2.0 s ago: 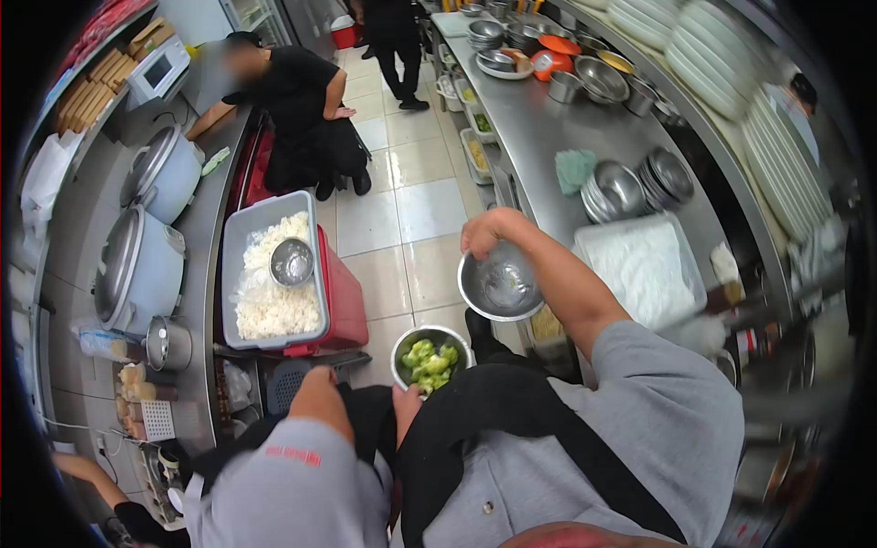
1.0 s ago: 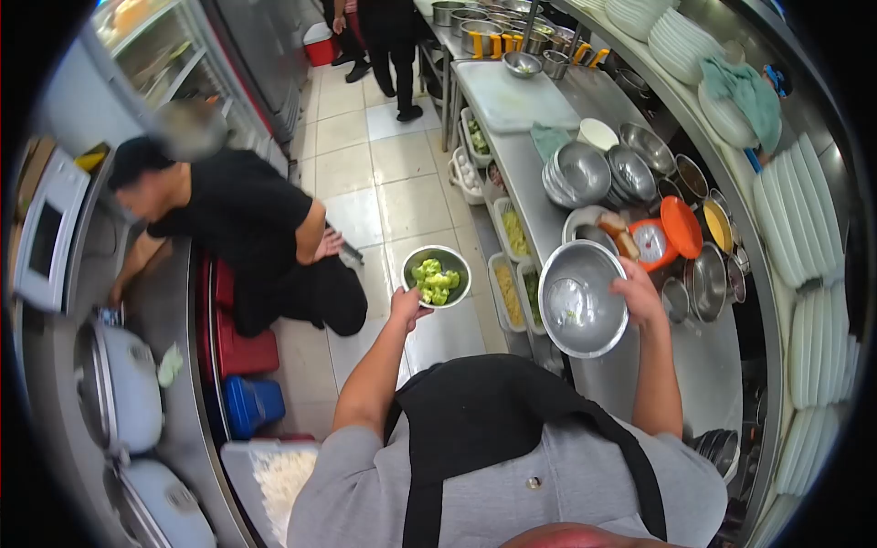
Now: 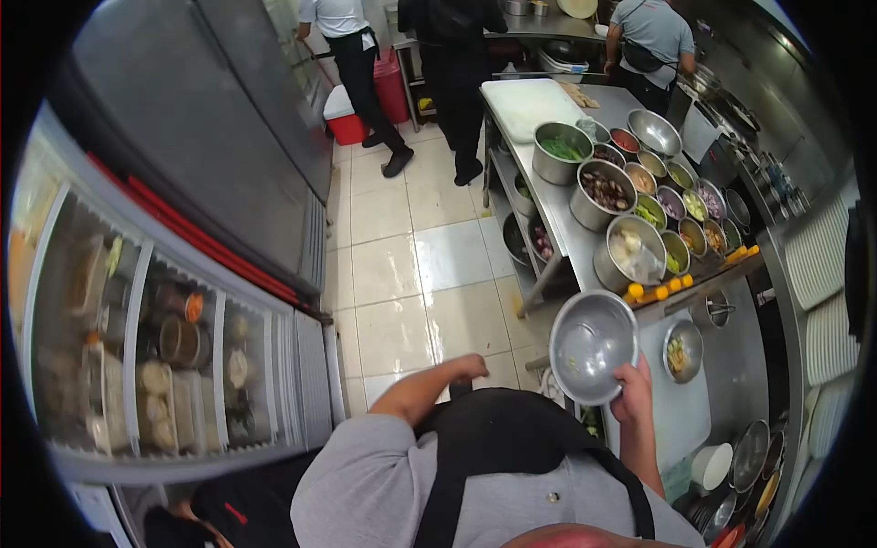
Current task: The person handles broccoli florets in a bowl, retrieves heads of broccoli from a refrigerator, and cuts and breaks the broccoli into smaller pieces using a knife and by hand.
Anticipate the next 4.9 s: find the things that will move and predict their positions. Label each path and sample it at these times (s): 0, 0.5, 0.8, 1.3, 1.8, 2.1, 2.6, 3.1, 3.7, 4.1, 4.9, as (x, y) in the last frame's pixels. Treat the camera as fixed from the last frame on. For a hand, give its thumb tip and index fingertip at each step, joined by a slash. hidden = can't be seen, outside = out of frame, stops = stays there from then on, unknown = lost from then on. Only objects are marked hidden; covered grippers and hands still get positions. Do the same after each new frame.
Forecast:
large empty steel bowl: (593, 347) (493, 125) (530, 107) (530, 107) hidden hidden hidden hidden hidden hidden hidden
glass refrigerator door: hidden (281, 7) (281, 7) (281, 7) (281, 7) (281, 7) (298, 22) (296, 7) (369, 69) stops
left hand: (489, 374)/(485, 368) (357, 249)/(358, 256) (352, 238)/(352, 248) (425, 94)/(425, 95) (400, 71)/(396, 75) (331, 64)/(326, 68) (278, 49)/(268, 54) (306, 41)/(299, 40) (313, 69)/(310, 69) (310, 76)/(307, 76) (276, 74)/(276, 78)
right hand: (616, 370)/(620, 339) (505, 130)/(508, 126) (501, 101)/(499, 104) (446, 53)/(444, 53) (442, 38)/(442, 37) (447, 42)/(447, 40) (406, 67)/(407, 69) (329, 50)/(330, 55) (341, 60)/(342, 65) (286, 67)/(284, 68) (284, 79)/(283, 78)

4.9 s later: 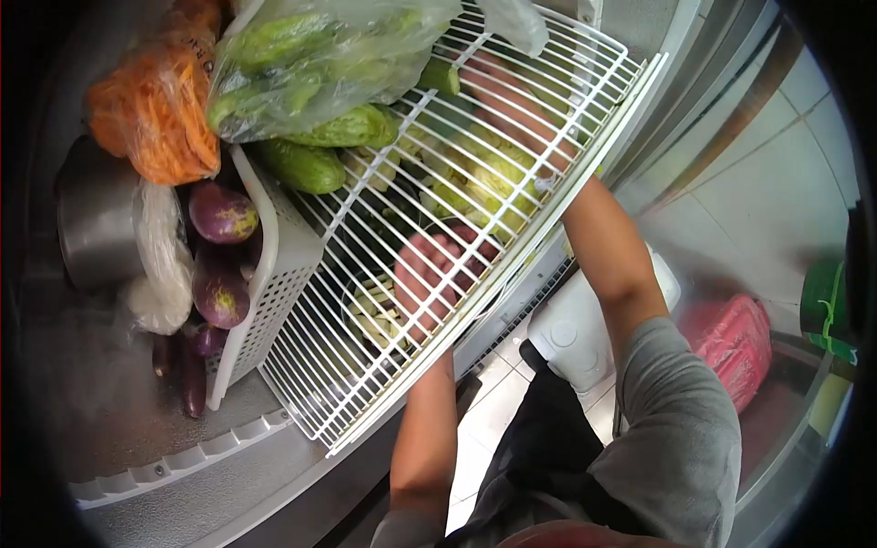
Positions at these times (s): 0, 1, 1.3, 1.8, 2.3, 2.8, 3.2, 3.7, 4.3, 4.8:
glass refrigerator door: (740, 219) (740, 219) (740, 219) (740, 219) (740, 219) (740, 219) (740, 219) hidden outside hidden
large broccoli head: hidden hidden (441, 221) (426, 288) (451, 373) (488, 402) (497, 487) outside outside outside
small broccoli head: hidden (413, 295) (444, 308) (439, 359) (429, 419) (454, 448) (459, 519) outside outside outside
medium broccoli head: hidden hidden hidden hidden hidden hidden (576, 304) (547, 543) outside outside
left hand: (405, 270)/(418, 241) (397, 280)/(435, 261) (413, 269)/(453, 253) (407, 292)/(446, 265) (410, 333)/(441, 312) (463, 402)/(493, 370) (478, 486)/(504, 460) outside outside outside
right hand: (499, 145)/(501, 121) (496, 152)/(502, 118) (460, 242)/(463, 180) (450, 233)/(443, 205) (498, 171)/(505, 150) (465, 151)/(462, 112) (588, 321)/(612, 279) (576, 546)/(563, 529) outside outside

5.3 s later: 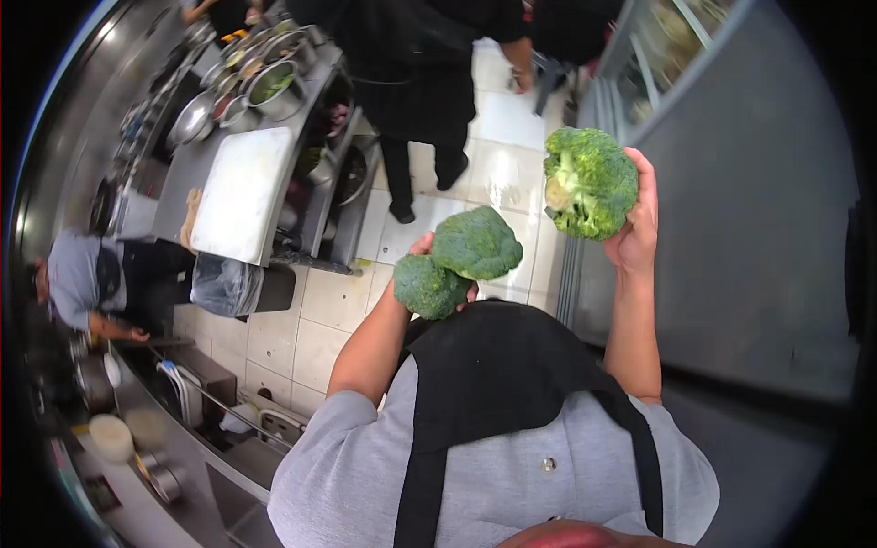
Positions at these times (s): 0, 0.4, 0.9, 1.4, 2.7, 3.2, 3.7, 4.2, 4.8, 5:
large broccoli head: (477, 242) (390, 161) (308, 60) (353, 0) outside outside outside outside outside outside
medium broccoli head: (589, 182) (490, 66) (418, 9) outside outside outside hidden hidden outside outside
left hand: (418, 224)/(480, 244) (405, 132)/(448, 138) (343, 45)/(372, 42) outside outside outside outside outside outside outside
right hand: (626, 203)/(623, 148) (426, 157)/(365, 144) (312, 45)/(280, 44) outside outside outside outside outside outside outside

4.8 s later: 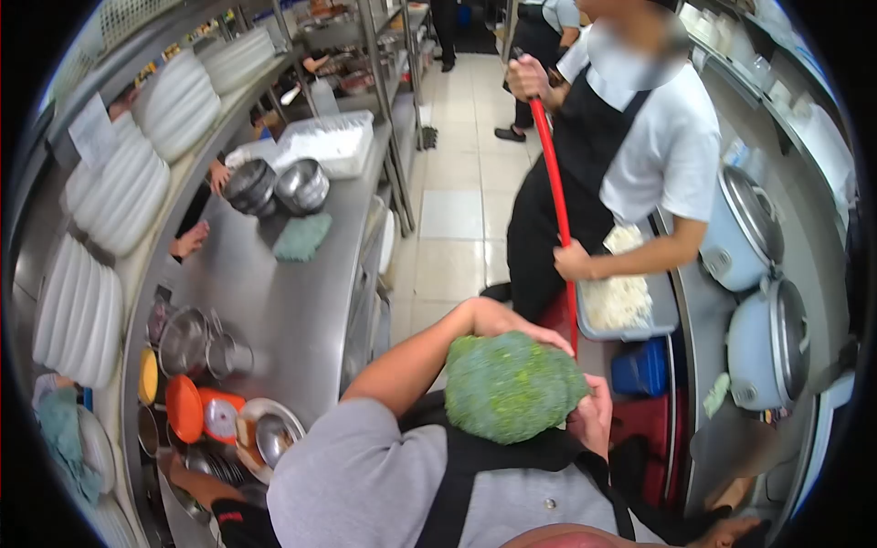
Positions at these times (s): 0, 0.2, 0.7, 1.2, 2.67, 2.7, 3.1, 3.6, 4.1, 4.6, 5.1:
large broccoli head: (507, 386) (452, 323) (441, 143) (477, 65) (445, 17) (444, 16) (425, 23) (405, 19) (412, 15) stops
small broccoli head: hidden hidden hidden hidden (436, 12) (434, 11) (420, 19) (408, 12) stops
medium broccoli head: (567, 384) (503, 292) (472, 103) (492, 37) hidden hidden hidden (397, 10) stops
left hand: (528, 365)/(576, 349) (459, 276)/(507, 272) (449, 98)/(474, 106) (481, 34)/(502, 46) (441, 4)/(444, 8) (439, 3)/(442, 7) (417, 11)/(418, 15) (401, 6)/(394, 10) (414, 3)/(407, 4) stops
right hand: (584, 399)/(579, 377) (522, 312)/(518, 296) (488, 117)/(484, 117) (503, 53)/(506, 58) (451, 6)/(449, 8) (449, 6)/(447, 7) (426, 3)/(424, 8) (404, 8)/(404, 11) outside (387, 0)/(386, 1) outside

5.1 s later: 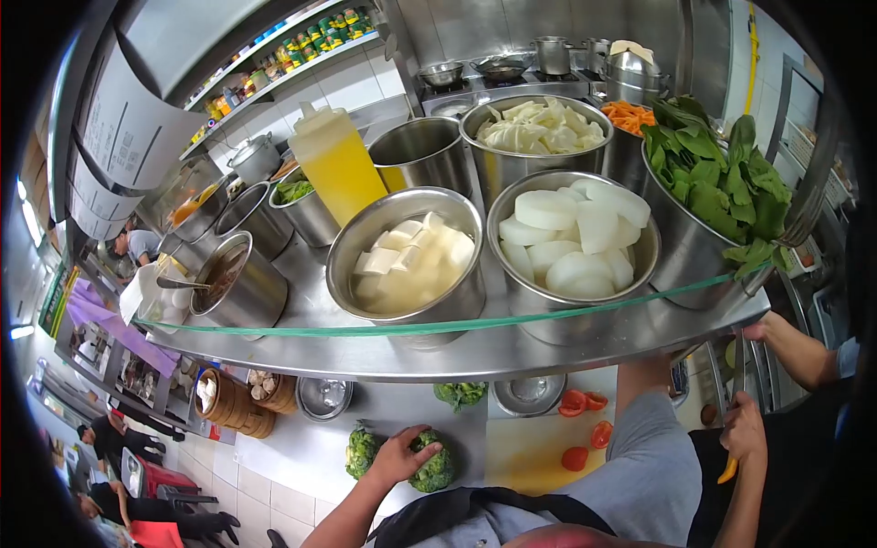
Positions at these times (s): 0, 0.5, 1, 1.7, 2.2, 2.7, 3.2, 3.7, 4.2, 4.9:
large broccoli head: (429, 462) (426, 455) (435, 459) (429, 454) (429, 454) (429, 454) (439, 449) (449, 450) (455, 448) (456, 447)
small broccoli head: (362, 451) (362, 451) (362, 451) (362, 451) (374, 445) stops
black-handled chef's knife: hidden hidden (587, 477) (469, 475) (425, 492) (425, 523) (475, 535) (477, 532) (453, 506) (445, 503)
left hand: (440, 446)/(428, 429) (439, 441)/(430, 427) (458, 471)/(464, 460) (459, 509)/(466, 508) (358, 467)/(354, 450) (402, 483)/(400, 463) (440, 477)/(428, 448) (425, 467)/(427, 446) (436, 467)/(431, 446) (433, 467)/(430, 446)
right hand: (661, 270)/(659, 270) (664, 283)/(664, 284) (593, 507)/(595, 504) (477, 527)/(484, 520) (426, 533)/(434, 511) outside/(429, 539) outside outside/(490, 546) outside/(459, 524) outside/(450, 519)

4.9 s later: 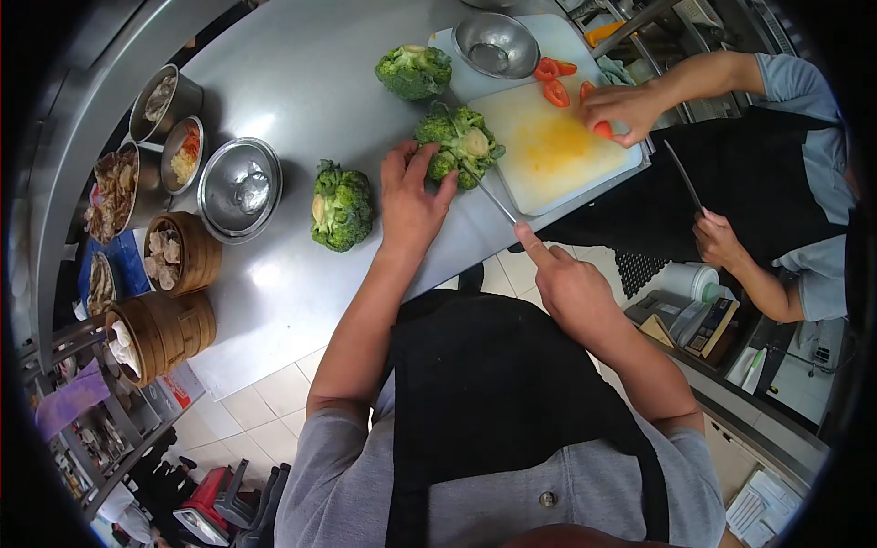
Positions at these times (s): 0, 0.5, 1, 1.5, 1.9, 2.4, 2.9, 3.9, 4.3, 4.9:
black-handled chef's knife: (503, 210) (496, 201) (495, 203) (504, 211) (514, 219) (523, 214) (537, 202) (496, 218) (492, 223) (537, 241)
broccoli floret: hidden (408, 166) (214, 233) (237, 249) (238, 225) hidden hidden (253, 253) (262, 226) (283, 175)
small steel bowl: (240, 189) (240, 189) (237, 187) (242, 179) (249, 157) outside outside (261, 177) (268, 174) (268, 174)
small steel bowl: (241, 237) (241, 237) (241, 237) (254, 219) (263, 194) (398, 40) (502, 44) stops
left hand: (452, 177)/(436, 146) (413, 176)/(398, 146) (196, 220)/(204, 207) (223, 220)/(225, 231) (227, 196)/(233, 206) (351, 8)/(339, 18) outside (249, 209)/(257, 224) (274, 157)/(252, 156) (450, 182)/(431, 141)
right hand: (550, 277)/(526, 226) (538, 268)/(519, 221) (537, 266)/(522, 212) (542, 268)/(531, 218) (550, 282)/(539, 233) (558, 279)/(552, 231) (565, 272)/(561, 225) (541, 273)/(527, 229) (536, 278)/(523, 234) (579, 297)/(566, 250)

